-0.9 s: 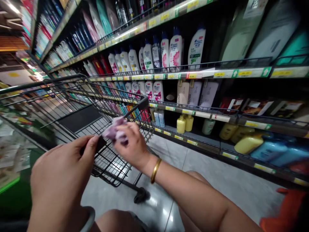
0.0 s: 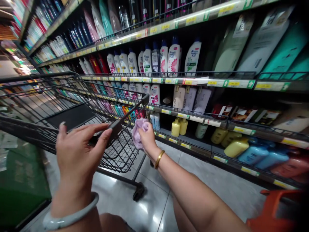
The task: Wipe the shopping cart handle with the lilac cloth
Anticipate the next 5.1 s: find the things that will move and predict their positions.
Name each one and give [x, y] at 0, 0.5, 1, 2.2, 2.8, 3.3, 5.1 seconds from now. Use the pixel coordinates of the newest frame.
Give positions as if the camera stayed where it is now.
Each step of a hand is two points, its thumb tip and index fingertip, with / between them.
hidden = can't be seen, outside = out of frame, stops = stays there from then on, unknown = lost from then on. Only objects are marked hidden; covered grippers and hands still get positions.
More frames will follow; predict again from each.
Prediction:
lilac cloth: [140, 131] [143, 133] hidden [157, 126] [157, 128] [166, 123] [165, 113]
black wire shopping cart: [77, 121] [81, 117] [83, 121] [87, 124] [84, 125] [95, 126] [102, 133]
left hand: [109, 130]/[109, 128] [126, 127]/[113, 136] [129, 130]/[121, 127] [121, 119]/[117, 117] [127, 120]/[118, 120] [137, 118]/[129, 120] [146, 115]/[138, 118]

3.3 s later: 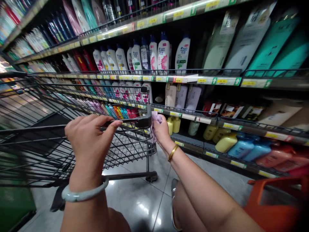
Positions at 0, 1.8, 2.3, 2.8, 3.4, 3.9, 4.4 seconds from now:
lilac cloth: [155, 124] [154, 113] [159, 118] [158, 128] [135, 143] [133, 121] [121, 118]
black wire shopping cart: [68, 132] [76, 140] [75, 142] [73, 143] [60, 149] [36, 156] [21, 157]
left hand: [121, 120]/[113, 122] [130, 117]/[123, 120] [130, 117]/[124, 120] [129, 117]/[123, 120] [129, 123]/[124, 113] [98, 122]/[100, 129] [98, 122]/[100, 131]
right hand: [152, 117]/[154, 116] [152, 123]/[153, 116] [157, 118]/[159, 112] [157, 120]/[160, 119] [135, 148]/[130, 143] [131, 133]/[127, 126] [122, 128]/[117, 119]

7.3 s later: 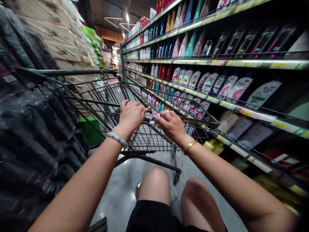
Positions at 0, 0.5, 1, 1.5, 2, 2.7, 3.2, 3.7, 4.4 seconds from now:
lilac cloth: [155, 119] [151, 121] [144, 123] [145, 108] [146, 119] [171, 130] [176, 125] [184, 124] [191, 120]
black wire shopping cart: [138, 122] [138, 120] [136, 121] [134, 123] [127, 125] [151, 117] [161, 119] [169, 121] [171, 119]
left hand: [149, 110]/[146, 112] [144, 111]/[141, 113] [133, 108]/[131, 113] [135, 112]/[132, 117] [139, 115]/[135, 122] [150, 118]/[145, 125] unknown
right hand: [158, 125]/[155, 121] [151, 126]/[148, 122] [138, 127]/[137, 124] [144, 118]/[142, 111] [150, 127]/[146, 122] [175, 132]/[175, 125] [178, 126]/[180, 120] [185, 125]/[189, 119] [192, 122]/[196, 118]

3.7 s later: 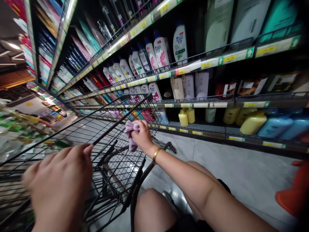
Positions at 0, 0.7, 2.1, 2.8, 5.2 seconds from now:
lilac cloth: [131, 133] [141, 119] [143, 134] [129, 132] [128, 139]
black wire shopping cart: [92, 161] [107, 146] [99, 149] hidden [95, 149]
left hand: [90, 156]/[97, 147] [124, 117]/[117, 126] [127, 112]/[120, 118] unknown
right hand: [135, 132]/[132, 125] [144, 119]/[143, 113] [141, 136]/[143, 130] [130, 139]/[132, 133] [126, 147]/[127, 138]

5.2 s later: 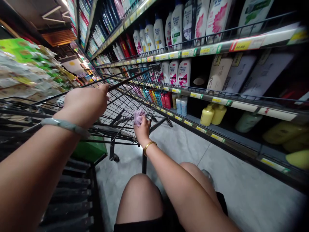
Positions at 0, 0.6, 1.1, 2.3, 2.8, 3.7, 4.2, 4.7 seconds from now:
lilac cloth: [139, 117] [125, 111] [128, 109] [141, 124] [141, 123] [119, 118] [119, 119] [91, 114]
black wire shopping cart: [104, 116] [100, 109] [100, 104] [101, 102] [105, 104] [101, 103] [77, 107] [40, 110]
left hand: [108, 96]/[105, 89] [114, 91]/[111, 89] [118, 88]/[115, 85] [84, 107]/[85, 114] [86, 102]/[89, 113] [84, 105]/[90, 113] [44, 100]/[51, 111] outside
right hand: [136, 125]/[139, 116] [123, 122]/[127, 109] [125, 118]/[129, 106] [136, 128]/[140, 120] [136, 128]/[139, 120] [122, 129]/[118, 117] [119, 128]/[119, 116] [92, 130]/[88, 112]

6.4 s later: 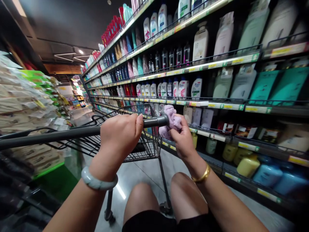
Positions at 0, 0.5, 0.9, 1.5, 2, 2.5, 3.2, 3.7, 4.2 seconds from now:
lilac cloth: [170, 121] [166, 106] [155, 112] [161, 111] [167, 112] [180, 100] [166, 109] [173, 107] [160, 108]
black wire shopping cart: [123, 135] [124, 139] [120, 151] [121, 150] [127, 144] [139, 140] [138, 139] [135, 138] [132, 136]
left hand: [141, 117]/[134, 128] [146, 116]/[139, 126] [150, 117]/[144, 124] [142, 121]/[130, 127] [163, 115]/[156, 117] [155, 117]/[146, 122] [150, 114]/[138, 123] [146, 114]/[136, 121] [119, 121]/[109, 130]
right hand: [170, 130]/[171, 117] [176, 113]/[166, 108] [159, 114]/[151, 115] [159, 121]/[157, 115] [176, 115]/[168, 108] [180, 105]/[178, 104] [172, 114]/[165, 110] [174, 113]/[168, 107] [162, 114]/[158, 105]

